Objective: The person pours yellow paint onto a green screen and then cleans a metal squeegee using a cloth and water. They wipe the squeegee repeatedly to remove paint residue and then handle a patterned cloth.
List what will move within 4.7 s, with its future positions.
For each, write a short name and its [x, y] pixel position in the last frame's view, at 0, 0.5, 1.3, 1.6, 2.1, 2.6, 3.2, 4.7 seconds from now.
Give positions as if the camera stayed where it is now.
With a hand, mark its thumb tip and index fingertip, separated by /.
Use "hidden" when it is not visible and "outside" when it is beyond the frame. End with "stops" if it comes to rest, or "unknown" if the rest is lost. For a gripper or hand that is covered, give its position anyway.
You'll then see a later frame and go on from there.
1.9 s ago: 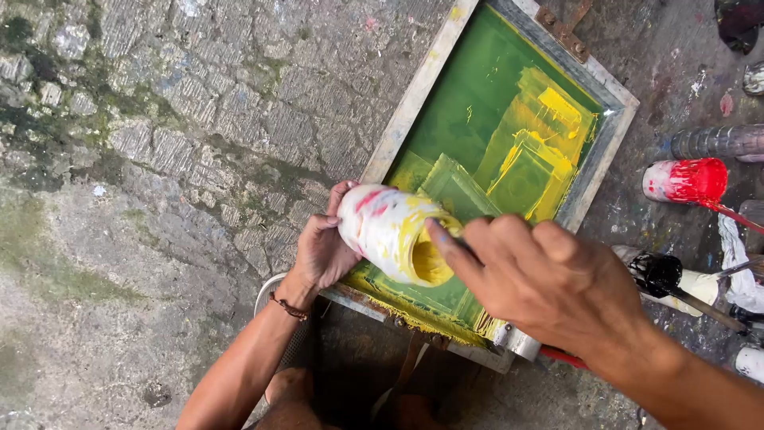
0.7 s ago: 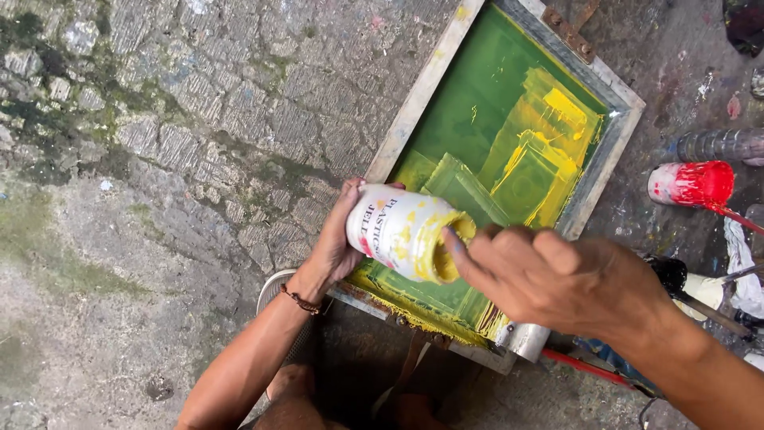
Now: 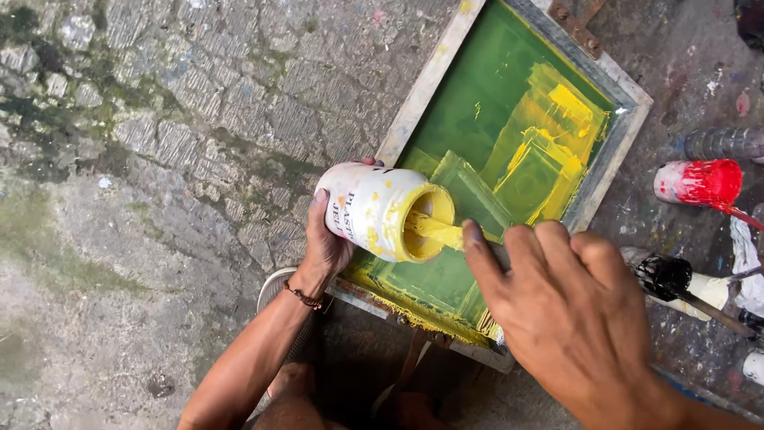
white jar of yellow paint: [384, 213] [400, 231] [401, 232] [389, 235] [390, 226] [388, 240] [402, 222] [406, 215]
wooden-handled spatula with yellow paint: [457, 236] [425, 250] [455, 233] [419, 247] [441, 255] [429, 261] [417, 251] [467, 220]
left hand: [326, 190]/[365, 168] [355, 207]/[365, 184] [355, 210]/[385, 186] [349, 186]/[368, 179] [337, 188]/[386, 172] [346, 194]/[375, 180] [360, 184]/[389, 185] [347, 183]/[364, 170]
right hand: [513, 263]/[472, 220] [443, 269]/[466, 245] [511, 235]/[468, 204] [441, 276]/[482, 268] [478, 302]/[473, 251] [469, 290]/[475, 291] [456, 277]/[477, 279] [518, 235]/[511, 208]

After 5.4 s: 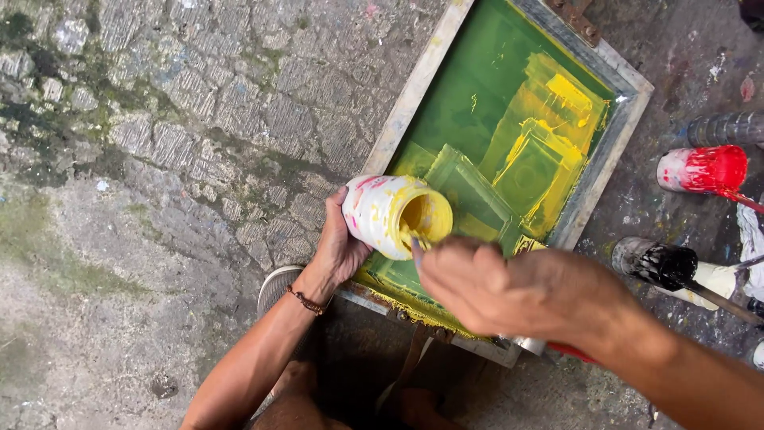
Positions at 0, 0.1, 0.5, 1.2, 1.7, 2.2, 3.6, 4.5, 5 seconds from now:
white jar of yellow paint: [396, 216] [394, 217] [397, 219] [394, 234] [397, 254] [400, 233] [729, 125] [702, 289] [702, 289]
wooden-handled spatula with yellow paint: [415, 241] [449, 207] [452, 222] [445, 251] [444, 277] [432, 173] outside outside outside
green printing screen with metal frame: [489, 162] [489, 162] [489, 162] [489, 162] [489, 162] [489, 162] [489, 162] [468, 156] [446, 197]
metal squeegee: [528, 293] [528, 293] [528, 293] [528, 293] [528, 293] [528, 293] [528, 293] [565, 291] [537, 309]
left hand: [344, 188]/[376, 191] [340, 193]/[374, 190] [346, 195]/[380, 191] [349, 198]/[392, 199] [352, 197]/[393, 206] [357, 191]/[397, 191] [368, 191]/[373, 178] [316, 176]/[292, 148] [300, 169]/[291, 180]
right hand: [440, 251]/[472, 253] [476, 172]/[452, 165] [467, 228]/[456, 186] [464, 268]/[450, 224] [455, 297]/[445, 236] [428, 260]/[511, 139] [619, 113]/[695, 149] [513, 229]/[551, 207] [506, 243]/[533, 233]

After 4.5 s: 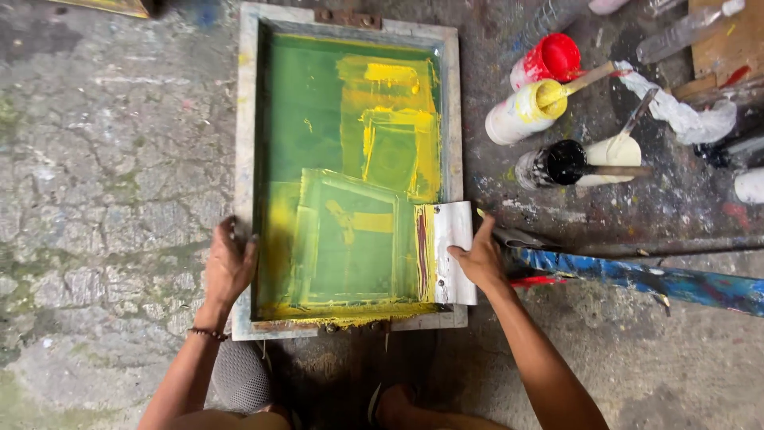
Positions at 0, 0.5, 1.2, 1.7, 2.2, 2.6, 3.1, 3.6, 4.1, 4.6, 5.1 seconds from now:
green printing screen with metal frame: [350, 173] [349, 209] [247, 166] [26, 249] [64, 271] [117, 280] [239, 240] [153, 213] [64, 160] [56, 148] [40, 155]
metal squeegee: [446, 253] [440, 274] [427, 252] [253, 193] [276, 194] [379, 119] [448, 197] [476, 150] [533, 208] [531, 262] [522, 306]
left hand: [258, 239]/[234, 220] [249, 241]/[248, 256] [135, 340]/[146, 324] outside outside [74, 326]/[86, 230] [207, 224]/[149, 163] [85, 171]/outside outside outside outside
right hand: [454, 246]/[481, 219] [454, 261]/[481, 249] [450, 245]/[478, 209] [284, 172]/[295, 133] [302, 176]/[322, 138] [463, 117]/[504, 79] [506, 217]/[521, 204] [560, 200]/[543, 210] [567, 240]/[580, 223] [536, 288]/[631, 277] [519, 313]/[600, 299]

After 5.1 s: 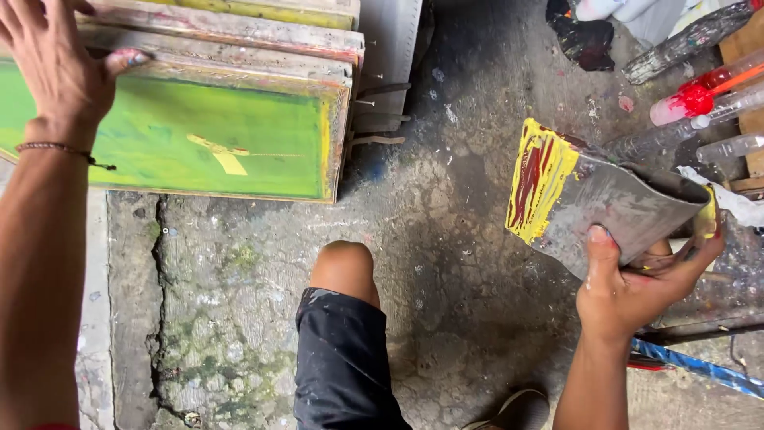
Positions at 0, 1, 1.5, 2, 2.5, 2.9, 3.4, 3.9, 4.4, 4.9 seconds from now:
green printing screen with metal frame: [179, 125] outside stops
metal squeegee: [606, 203] [512, 94] [479, 55] [458, 56] [428, 21] [457, 23] [528, 39] [466, 37] [465, 9] [452, 51]
ribbed clear plastic water bottle: [651, 141] [651, 141] [651, 141] [620, 33] [564, 100] [561, 178] [583, 242] stops
dark paint-stained cloth: [581, 36] [581, 36] [581, 36] [581, 36] [581, 36] [581, 36] [581, 36] [581, 36] outside [506, 75]
left hand: [150, 60]/[88, 12] [472, 75]/[462, 60] [437, 85]/[418, 95] [428, 91]/[423, 92] [408, 40]/[399, 49] [430, 53]/[426, 62] [500, 22]/[489, 45] [434, 58]/[439, 72] [441, 59]/[445, 84] [421, 65]/[424, 86]
right hand: [606, 231]/[702, 205] [504, 115]/[565, 49] [655, 48]/[702, 17] [623, 28]/[642, 9] [575, 106]/[578, 56] [580, 192]/[585, 152] [582, 145]/[589, 97] [557, 108]/[575, 83] [550, 75]/[581, 68] [490, 154]/[491, 154]

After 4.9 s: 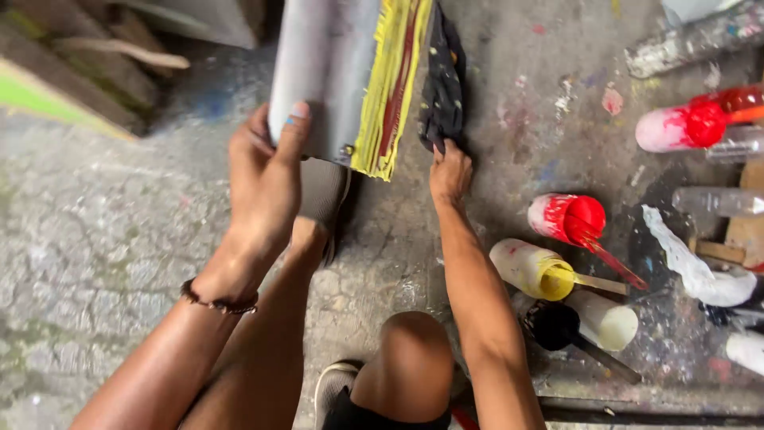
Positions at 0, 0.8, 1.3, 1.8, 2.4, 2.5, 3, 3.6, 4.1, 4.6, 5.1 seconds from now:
metal squeegee: [350, 81] [376, 97] [354, 109] [347, 130] [377, 146] [376, 147] [374, 158] [365, 152] [363, 151] [415, 106] [613, 82]
ribbed clear plastic water bottle: outside outside outside outside [502, 205] [502, 218] [502, 235] [486, 217] [636, 363] stops
dark paint-stained cloth: [443, 90] [442, 179] [386, 202] [436, 197] [436, 197] [436, 197] [436, 197] [436, 197] [436, 197] [497, 210] [744, 207]
left hand: [301, 103]/[307, 135] [348, 151]/[347, 141] [342, 164]/[340, 152] [333, 160]/[331, 178] [356, 174]/[351, 195] [356, 177]/[350, 192] [353, 189]/[347, 196] [346, 178]/[342, 196] [346, 173]/[345, 194] [374, 134]/[362, 177] [577, 81]/[519, 94]
right hand: [434, 146]/[437, 145] [452, 225]/[456, 207] [383, 205]/[392, 206] [458, 253]/[493, 257] [474, 244]/[477, 193] [470, 256]/[466, 201] [470, 267]/[472, 204] [459, 255]/[490, 215] [496, 221]/[533, 230] [485, 187]/[484, 175] [601, 183]/[652, 149]

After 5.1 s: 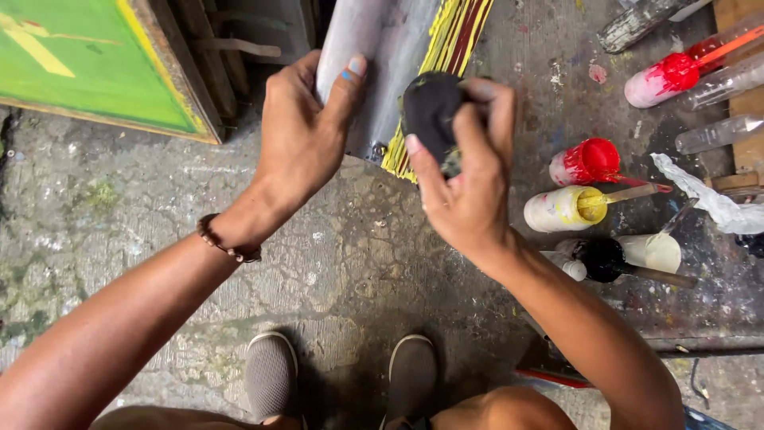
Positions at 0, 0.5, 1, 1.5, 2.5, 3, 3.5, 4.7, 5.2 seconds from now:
metal squeegee: [396, 72] [363, 180] [359, 231] [355, 212] [345, 197] [348, 198] [315, 164] [353, 134] [336, 71]
dark paint-stained cloth: [434, 113] [410, 160] [394, 210] [386, 190] [376, 200] [402, 147] [387, 274] [417, 56] [389, 98]
left hand: [362, 71]/[358, 87] [339, 207]/[341, 236] [341, 253]/[334, 273] [340, 236]/[337, 249] [326, 225]/[326, 241] [331, 224]/[331, 244] [309, 193]/[308, 212] [353, 172]/[348, 184] [339, 110]/[338, 140]
right hand: [418, 131]/[436, 106] [382, 167]/[392, 161] [382, 212]/[395, 199] [375, 202]/[385, 195] [370, 206]/[374, 195] [388, 166]/[398, 154] [397, 267]/[417, 260] [393, 68]/[414, 64] [387, 116]/[396, 90]

